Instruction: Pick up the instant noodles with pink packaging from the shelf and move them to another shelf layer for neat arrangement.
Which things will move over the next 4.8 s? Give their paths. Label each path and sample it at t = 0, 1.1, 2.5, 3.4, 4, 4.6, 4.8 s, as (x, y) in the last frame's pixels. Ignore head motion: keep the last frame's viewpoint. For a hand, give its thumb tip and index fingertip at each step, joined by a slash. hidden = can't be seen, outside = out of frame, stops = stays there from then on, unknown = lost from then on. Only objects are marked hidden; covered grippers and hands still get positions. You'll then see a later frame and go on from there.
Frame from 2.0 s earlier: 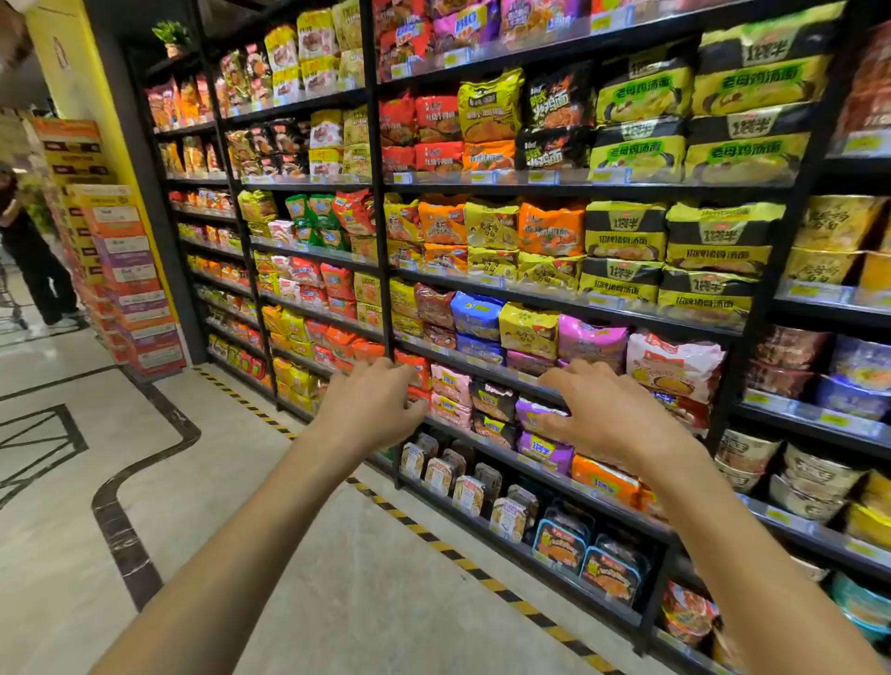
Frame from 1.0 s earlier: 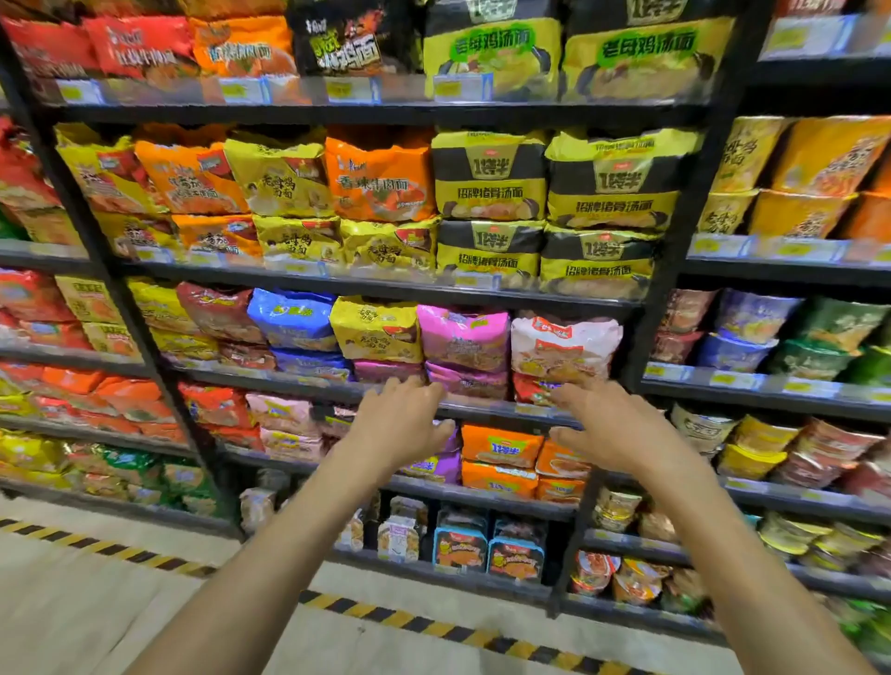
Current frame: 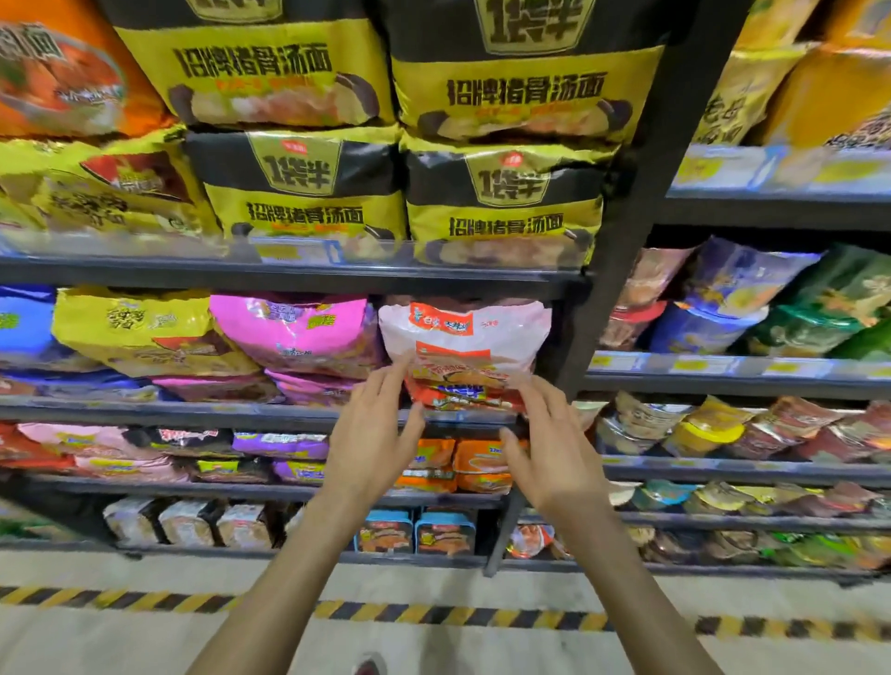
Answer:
pale pink instant noodle multipack: (464, 344) (463, 355) (448, 427) outside outside hidden hidden
left hand: (419, 402)/(408, 347) (439, 404)/(390, 339) (390, 480)/(348, 410) outside unknown
right hand: (505, 426)/(514, 367) (483, 377)/(542, 333) (473, 475)/(503, 417) outside outside unknown

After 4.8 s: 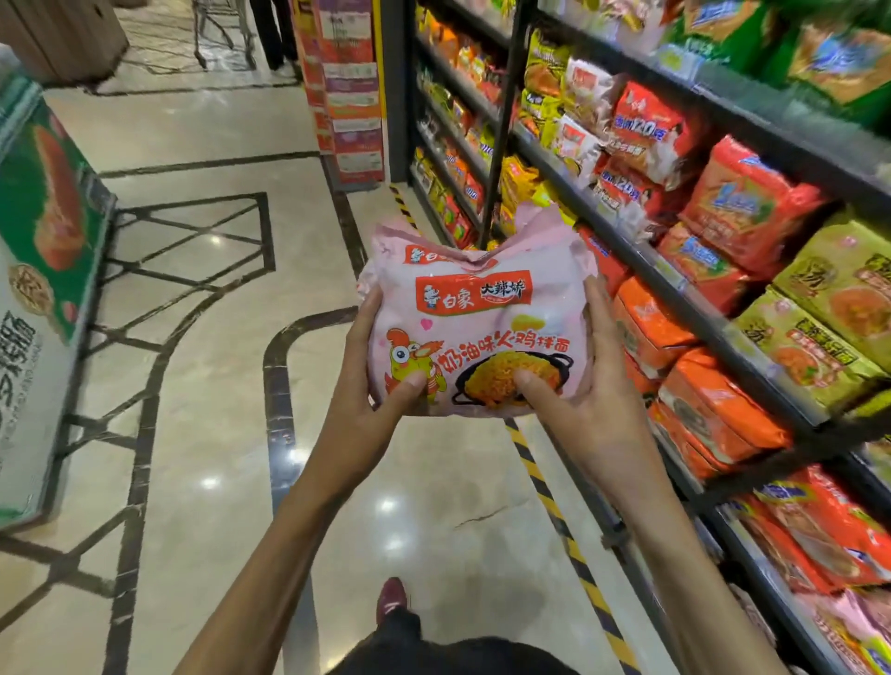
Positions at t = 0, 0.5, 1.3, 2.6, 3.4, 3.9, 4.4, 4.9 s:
pale pink instant noodle multipack: (477, 317) (429, 178) (453, 92) outside outside outside stops
left hand: (422, 372)/(380, 292) (386, 207)/(365, 149) (423, 101)/(416, 68) (510, 12)/outside outside outside outside outside

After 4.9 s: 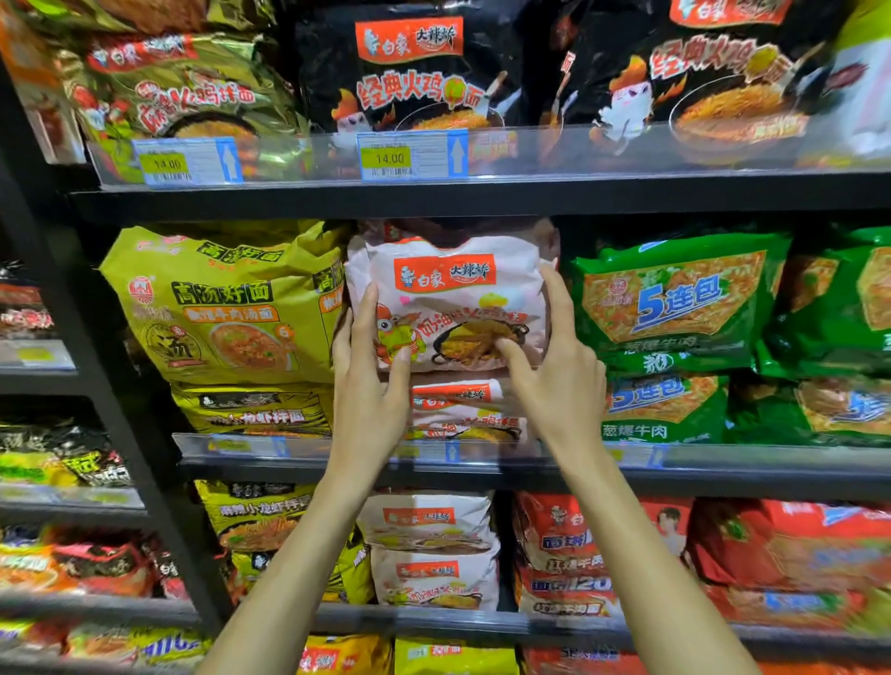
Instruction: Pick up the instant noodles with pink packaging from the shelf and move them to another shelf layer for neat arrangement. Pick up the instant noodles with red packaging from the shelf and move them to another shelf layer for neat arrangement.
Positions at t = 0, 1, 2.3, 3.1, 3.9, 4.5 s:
left hand: (401, 347)/(369, 282) (395, 387)/(370, 309) (423, 585)/(406, 507) outside outside outside
right hand: (502, 334)/(552, 263) (513, 385)/(549, 286) (614, 626)/(627, 524) unknown

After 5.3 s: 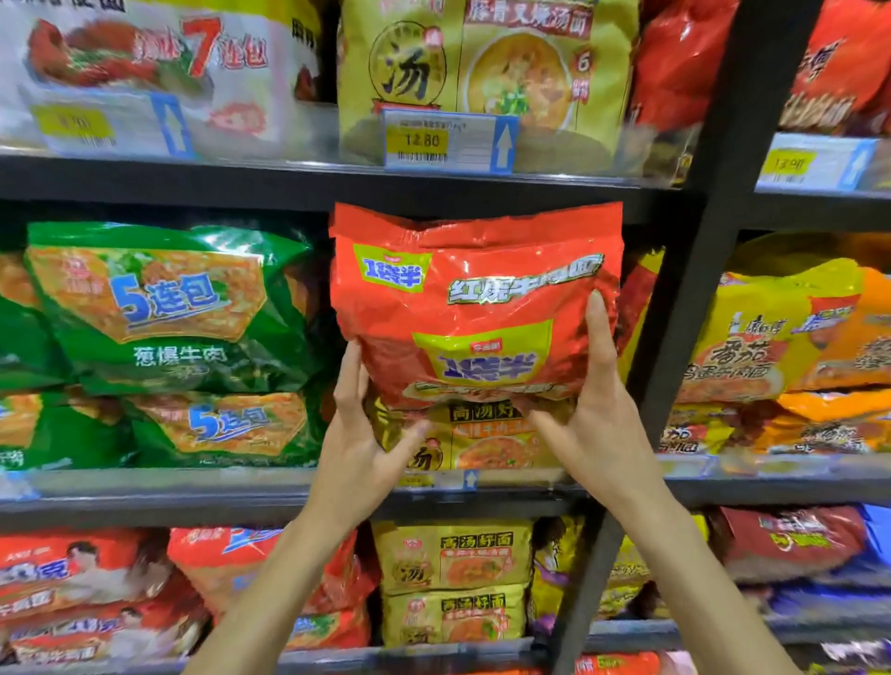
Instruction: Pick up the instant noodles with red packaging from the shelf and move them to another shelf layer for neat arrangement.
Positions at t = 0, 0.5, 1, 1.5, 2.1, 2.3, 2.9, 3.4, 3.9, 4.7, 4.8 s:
red instant noodle multipack: (476, 303) (472, 324) (484, 320) (487, 366) outside outside hidden hidden hidden outside outside
left hand: (431, 419)/(355, 335) (418, 432)/(338, 344) (416, 425)/(339, 323) (413, 477)/(328, 365) unknown
right hand: (520, 404)/(594, 296) (506, 442)/(607, 320) (523, 452)/(606, 328) (552, 545)/(663, 414) unknown

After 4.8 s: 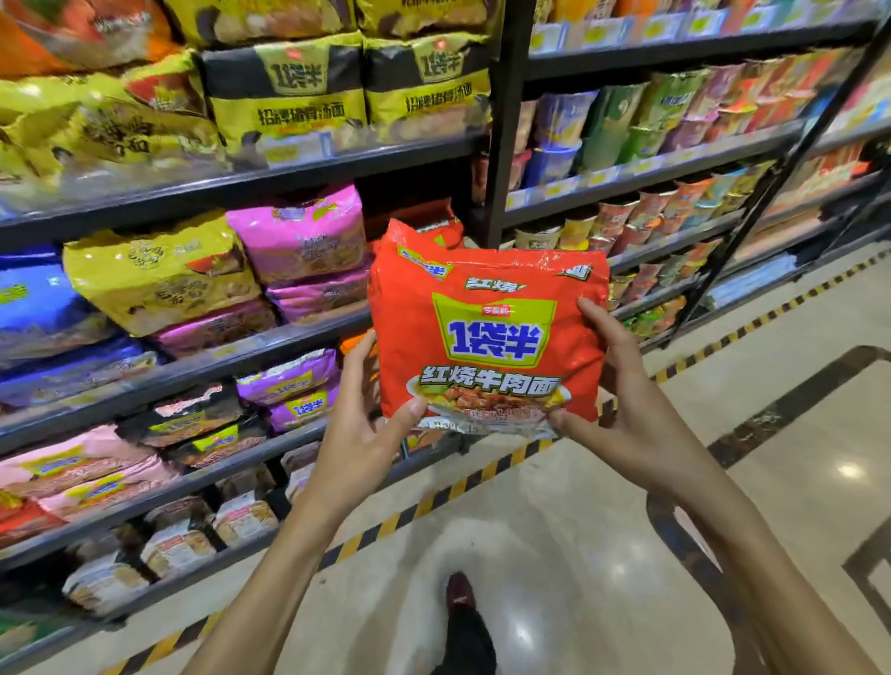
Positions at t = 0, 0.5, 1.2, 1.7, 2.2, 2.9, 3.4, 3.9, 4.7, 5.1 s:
red instant noodle multipack: (489, 334) (477, 237) (440, 216) (430, 211) (411, 206) (418, 208) stops
left hand: (423, 394)/(383, 326) (439, 279)/(407, 243) (418, 257)/(389, 226) (402, 254)/(380, 219) (395, 214)/(376, 208) (404, 237)/(367, 209) (411, 254)/(373, 224) (401, 261)/(374, 237) (393, 294)/(374, 274) (380, 333)/(357, 298)
right hand: (548, 414)/(573, 307) (525, 281)/(534, 201) (485, 243)/(484, 178) (476, 235)/(478, 178) (452, 211)/(456, 174) (450, 224)/(464, 173) (463, 234)/(471, 184) (471, 235)/(474, 185) (464, 278)/(451, 243) (469, 315)/(452, 277)

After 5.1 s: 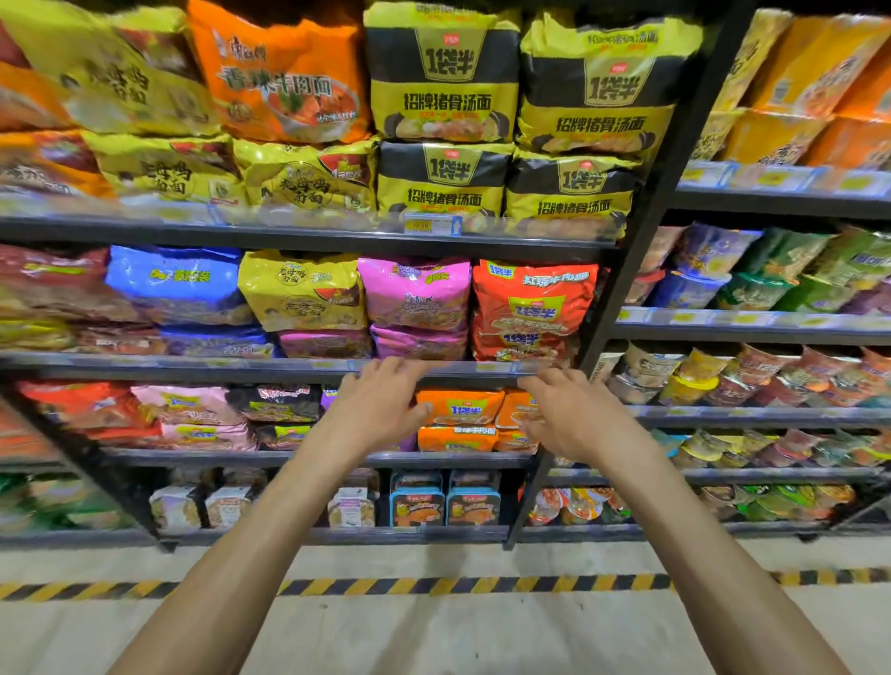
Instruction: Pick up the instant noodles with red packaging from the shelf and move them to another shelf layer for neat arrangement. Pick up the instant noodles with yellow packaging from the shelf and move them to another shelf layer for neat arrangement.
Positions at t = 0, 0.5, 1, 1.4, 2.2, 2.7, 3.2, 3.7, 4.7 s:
left hand: (431, 403)/(427, 362) (286, 496)/(276, 445) outside unknown
right hand: (522, 418)/(522, 374) (411, 511)/(414, 441) outside outside unknown

